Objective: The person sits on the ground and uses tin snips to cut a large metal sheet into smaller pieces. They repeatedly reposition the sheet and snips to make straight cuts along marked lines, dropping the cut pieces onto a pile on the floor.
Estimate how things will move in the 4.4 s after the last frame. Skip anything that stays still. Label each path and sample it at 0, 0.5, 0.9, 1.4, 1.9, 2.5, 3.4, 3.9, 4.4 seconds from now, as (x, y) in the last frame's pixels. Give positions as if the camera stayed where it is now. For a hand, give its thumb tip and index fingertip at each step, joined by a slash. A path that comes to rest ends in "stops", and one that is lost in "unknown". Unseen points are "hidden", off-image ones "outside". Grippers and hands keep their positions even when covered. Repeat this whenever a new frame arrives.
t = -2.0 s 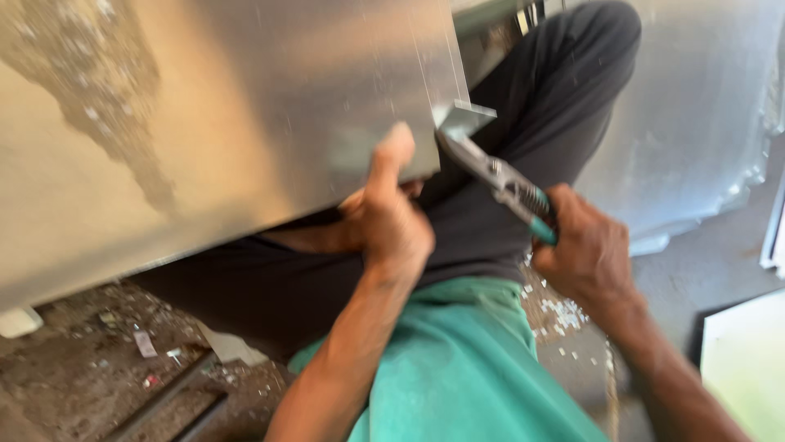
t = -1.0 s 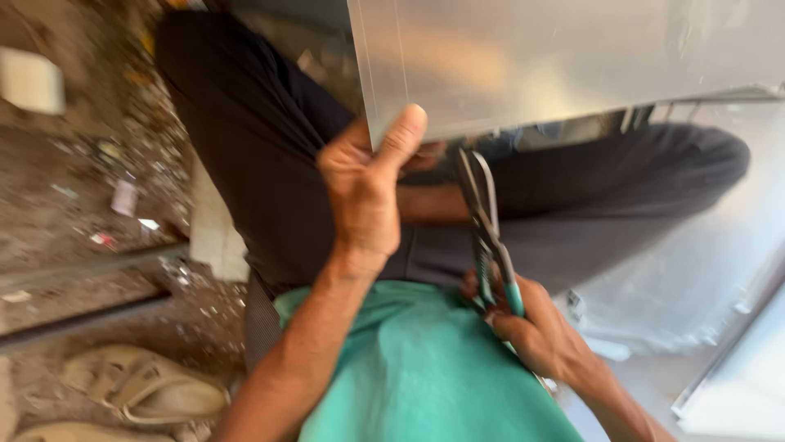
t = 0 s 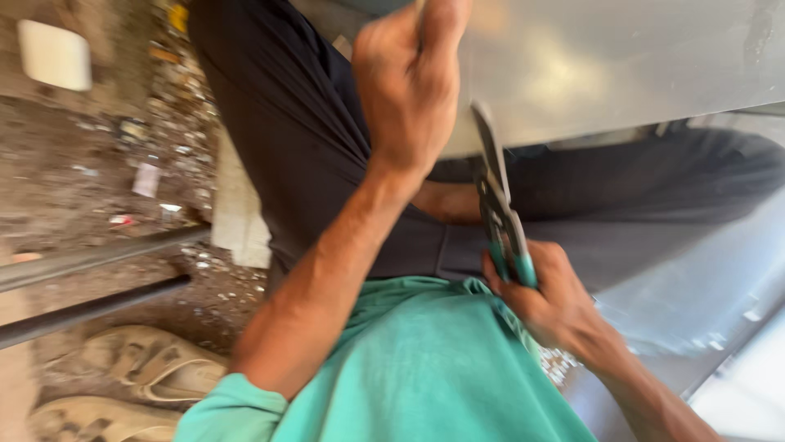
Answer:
tin snips with teal handles: (500, 206) (572, 238) (561, 231) (582, 201) (542, 245) (501, 207) (576, 260) (575, 227) (560, 235)
large metal sheet: (595, 61) (453, 44) (487, 52) (458, 4) (376, 5) (642, 56) (492, 16) (495, 45) (526, 31)
left hand: outside/(426, 77) (577, 149)/(574, 143) (593, 159)/(588, 153) (576, 107)/(557, 108) (180, 27)/(216, 24) (476, 134)/(477, 130) (537, 116)/(508, 163) (599, 162)/(595, 153) (612, 144)/(603, 135)
right hand: (510, 290)/(495, 280) (539, 332)/(515, 272) (542, 316)/(520, 268) (582, 271)/(583, 259) (534, 299)/(524, 300) (505, 311)/(469, 252) (564, 335)/(543, 294) (549, 306)/(528, 253) (562, 284)/(561, 278)

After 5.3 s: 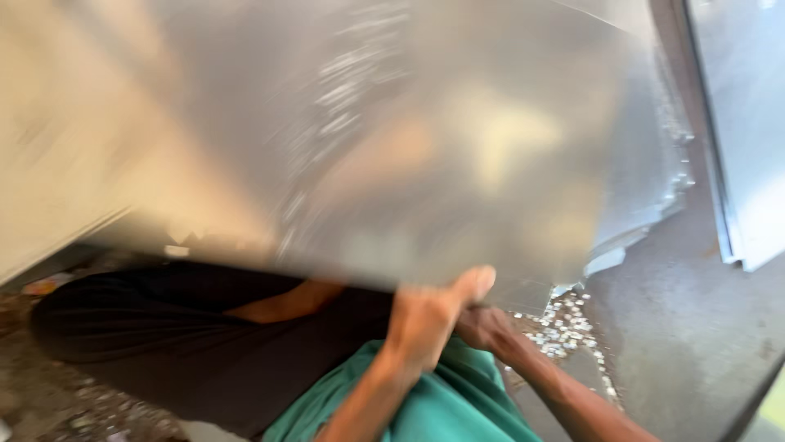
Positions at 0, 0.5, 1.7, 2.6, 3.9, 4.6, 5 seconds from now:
tin snips with teal handles: (429, 242) (426, 241) (342, 291) (346, 277) (422, 222) (418, 264) (355, 272)
large metal sheet: (392, 135) (580, 73) (554, 161) stops
large metal sheet: (61, 135) (61, 135) (225, 154) (220, 177) (157, 215) (251, 167) (279, 149)
left hand: (473, 260)/(469, 255) (575, 193)/(569, 172) (202, 306)/(204, 290) (84, 259)/(163, 279) (314, 173)/(323, 168) (112, 325)/(122, 312) (238, 272)/(247, 264)
right hand: (443, 298)/(439, 291) (456, 291)/(452, 276) (399, 368)/(353, 330) (402, 321)/(390, 325) (465, 269)/(460, 267) (452, 315)/(441, 321) (409, 348)/(370, 314)

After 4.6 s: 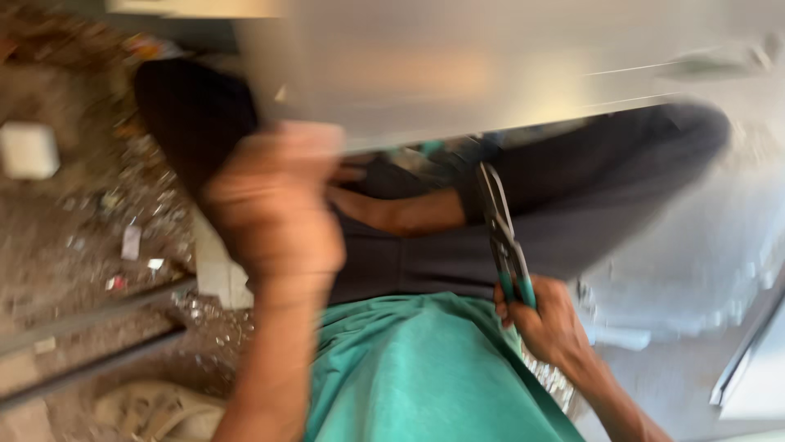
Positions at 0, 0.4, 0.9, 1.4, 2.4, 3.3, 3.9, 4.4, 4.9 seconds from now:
tin snips with teal handles: (505, 243) (467, 216) (479, 210) (553, 239) (546, 216) (503, 242) (455, 204) (460, 203) (539, 235)
large metal sheet: (491, 55) (535, 55) (527, 57) (379, 37) (402, 48) (465, 57) (531, 54) (527, 68) (353, 65)
left hand: (271, 127)/(286, 120) (408, 150)/(412, 149) (401, 112)/(399, 135) (492, 131)/(497, 151) (547, 123)/(533, 123) (305, 107)/(331, 112) (402, 138)/(404, 128) (393, 35)/(394, 86) (477, 146)/(476, 158)
right hand: (516, 304)/(499, 304) (494, 312)/(452, 262) (494, 285)/(484, 285) (534, 317)/(519, 274) (549, 273)/(553, 268) (508, 304)/(493, 301) (474, 301)/(435, 247) (464, 278)/(460, 279) (524, 321)/(505, 279)

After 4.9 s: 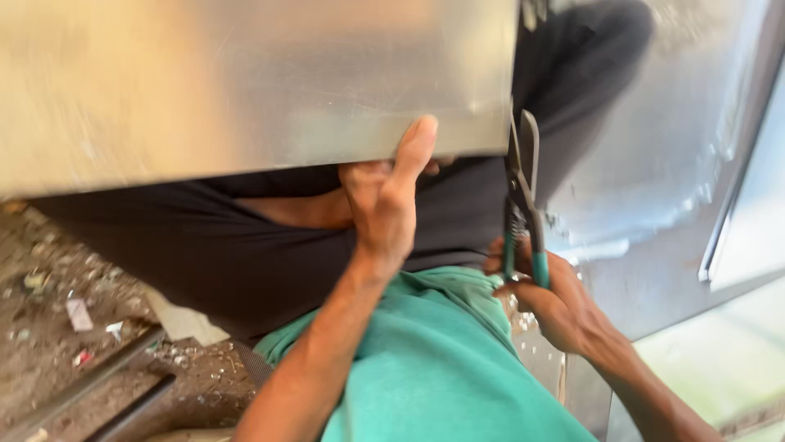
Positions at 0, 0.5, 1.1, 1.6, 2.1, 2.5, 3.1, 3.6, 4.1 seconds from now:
tin snips with teal handles: (521, 203) (503, 184) (516, 190) (499, 216) (426, 204) (446, 193) (518, 214) (526, 185) (524, 195)
large metal sheet: (258, 80) (281, 85) (257, 60) (277, 54) (509, 22) (520, 23) (293, 60) (306, 62) (291, 50)
left hand: (419, 134)/(423, 145) (487, 127)/(481, 112) (492, 104)/(464, 94) (20, 119)/(51, 118) (344, 158)/(348, 149) (358, 154)/(364, 158) (405, 126)/(415, 163) (524, 118)/(522, 106) (502, 104)/(487, 95)
right hand: (520, 297)/(495, 255) (500, 274)/(474, 231) (539, 248)/(536, 243) (505, 272)/(495, 270) (460, 310)/(415, 255) (476, 283)/(450, 266) (530, 297)/(498, 256) (515, 272)/(491, 227) (548, 250)/(546, 245)

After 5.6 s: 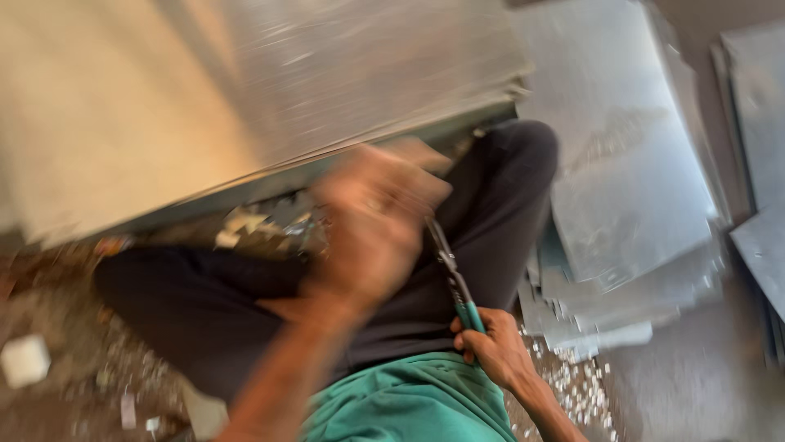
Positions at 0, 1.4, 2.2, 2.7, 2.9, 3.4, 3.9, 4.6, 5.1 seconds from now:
tin snips with teal handles: (451, 273) (358, 292) (465, 276) (443, 264) (446, 263) (492, 267) (467, 281) (429, 318) (398, 291)
large metal sheet: (245, 86) (265, 173) (201, 211) (248, 191) (250, 186) (185, 184) (202, 190) (340, 147) (354, 160)
left hand: (435, 191)/(425, 163) (241, 293)/(251, 281) (332, 246)/(351, 259) (399, 222)/(401, 212) (403, 220)/(407, 212) (381, 216)/(377, 220) (41, 293)/(53, 308) (292, 276)/(299, 264) (305, 273)/(312, 268)
right hand: (474, 340)/(466, 337) (398, 369)/(370, 337) (481, 369)/(447, 316) (455, 349)/(431, 312) (449, 338)/(437, 328) (491, 329)/(479, 327) (468, 347)/(462, 346) (460, 395)/(441, 365) (439, 381)/(400, 335)

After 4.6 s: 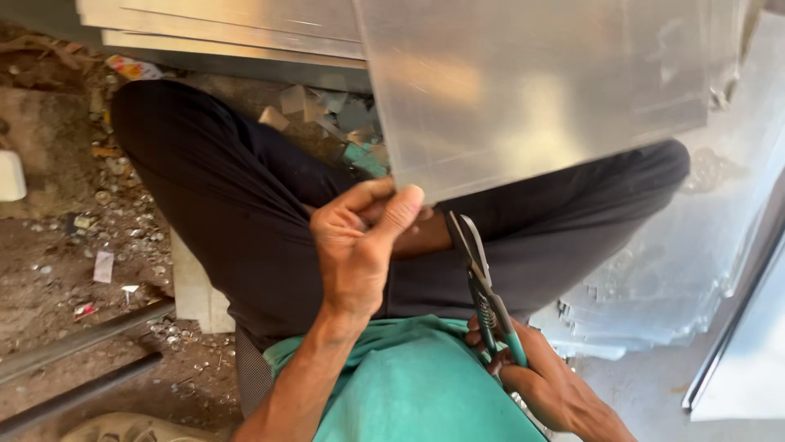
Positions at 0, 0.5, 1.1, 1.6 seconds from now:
tin snips with teal handles: (485, 292) (478, 255) (502, 290) (527, 277)
large metal sheet: (540, 80) (548, 101) (558, 95) (406, 85)
left hand: (415, 198)/(421, 189) (430, 200)/(432, 198) (428, 120)/(418, 178) (543, 193)/(542, 187)
right hand: (500, 373)/(479, 339) (502, 354)/(460, 299) (534, 364)/(514, 346) (515, 356)/(490, 304)

